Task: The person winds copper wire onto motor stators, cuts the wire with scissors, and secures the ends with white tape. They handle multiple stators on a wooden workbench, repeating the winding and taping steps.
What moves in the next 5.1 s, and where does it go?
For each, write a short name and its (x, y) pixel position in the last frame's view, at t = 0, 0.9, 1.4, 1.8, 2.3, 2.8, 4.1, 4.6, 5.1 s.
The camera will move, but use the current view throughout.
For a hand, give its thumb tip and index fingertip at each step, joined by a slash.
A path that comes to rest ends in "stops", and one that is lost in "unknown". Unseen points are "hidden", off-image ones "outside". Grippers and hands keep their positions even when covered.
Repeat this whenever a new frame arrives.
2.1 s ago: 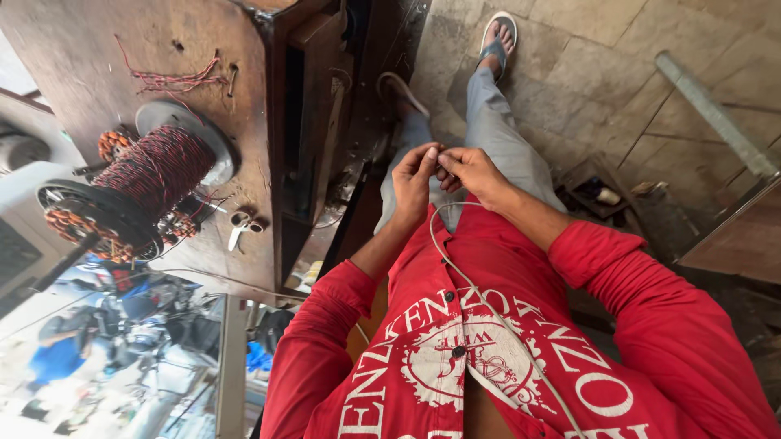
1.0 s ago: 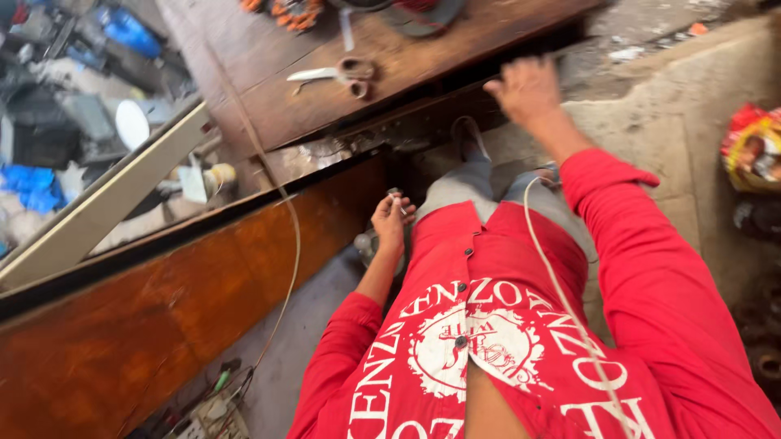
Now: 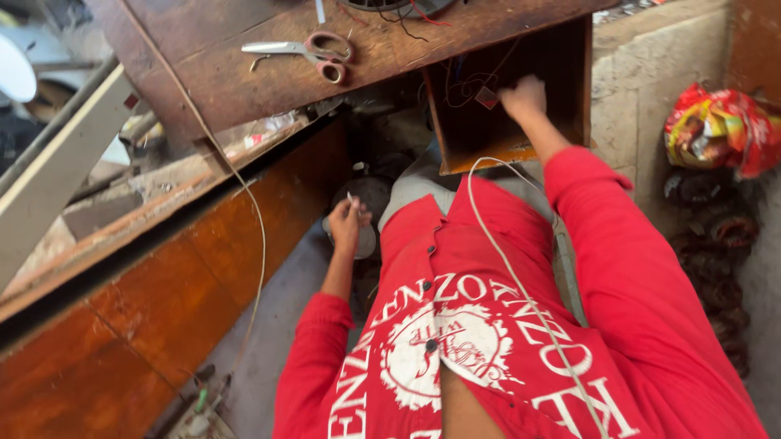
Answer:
wooden drawer: (510, 104) (475, 102) (400, 132) (400, 132) hidden hidden hidden hidden hidden
white insulating sleeve: (350, 199) (380, 212) (371, 227) (372, 124) (400, 166) (449, 237) (359, 126) (382, 123) (402, 102)
dark lead wire with white sleeve: hidden hidden hidden hidden hidden hidden (267, 159) (290, 156) (302, 154)
left hand: (357, 196)/(360, 194) (385, 212)/(388, 209) (377, 230)/(365, 221) (348, 177)/(311, 150) (300, 152)/(281, 138) (313, 229)/(312, 236) (318, 159)/(290, 127) (336, 160)/(309, 113) (347, 160)/(323, 113)
right hand: (490, 77)/(503, 81) (492, 149)/(485, 143) (398, 166)/(396, 155) (364, 123)/(364, 117) (373, 164)/(365, 165) (448, 246)/(435, 232) (336, 135)/(346, 123) (362, 131)/(370, 118) (381, 123)/(389, 116)

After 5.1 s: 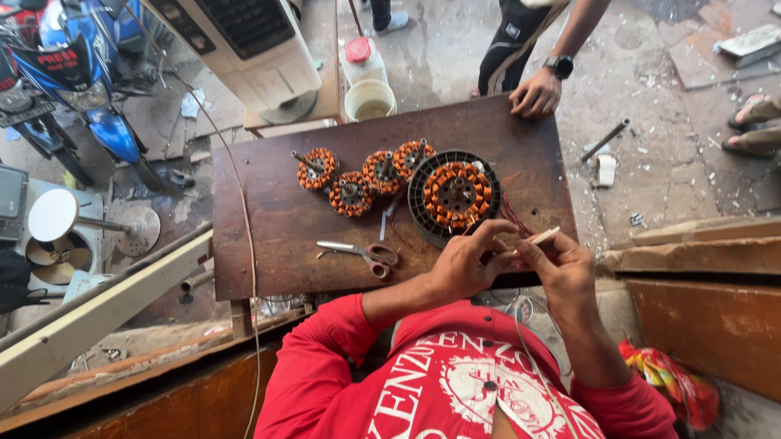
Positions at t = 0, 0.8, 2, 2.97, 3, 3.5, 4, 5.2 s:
white insulating sleeve: (541, 237) (533, 237) (468, 250) (569, 266) (568, 267) (557, 262) (560, 257) (535, 246)
dark lead wire with white sleeve: (502, 243) (497, 251) (433, 213) (414, 204) stops
left hand: (512, 259)/(511, 227) (494, 258)/(492, 245) (437, 229)/(434, 211) (531, 278)/(533, 269) (529, 278)/(532, 268) (514, 282)/(523, 266) (514, 271)/(516, 260) (505, 261)/(507, 251)
right hand: (525, 247)/(525, 246) (513, 239)/(517, 238) (461, 261)/(455, 260) (558, 270)/(553, 264) (556, 271)/(551, 264) (532, 266)/(536, 263) (537, 260)/(541, 255) (516, 250)/(517, 250)

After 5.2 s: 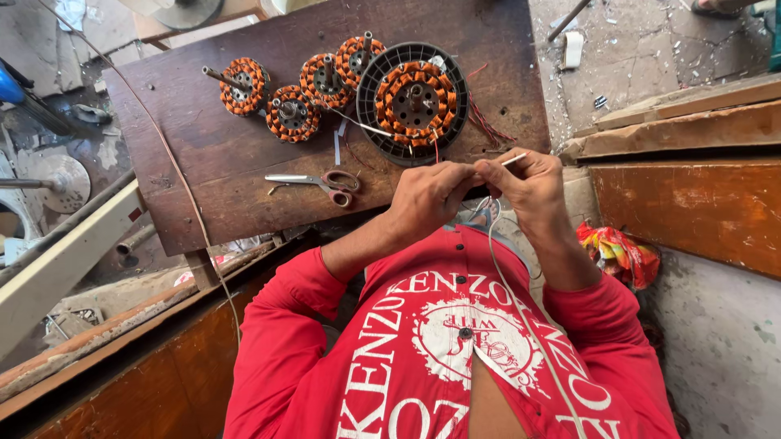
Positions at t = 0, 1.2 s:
white insulating sleeve: (509, 162) (459, 179)
red stator lead wire: (437, 155) (465, 206)
left hand: (476, 185)/(477, 174) (452, 183)/(457, 182)
right hand: (487, 170)/(488, 168) (481, 246)/(476, 228)

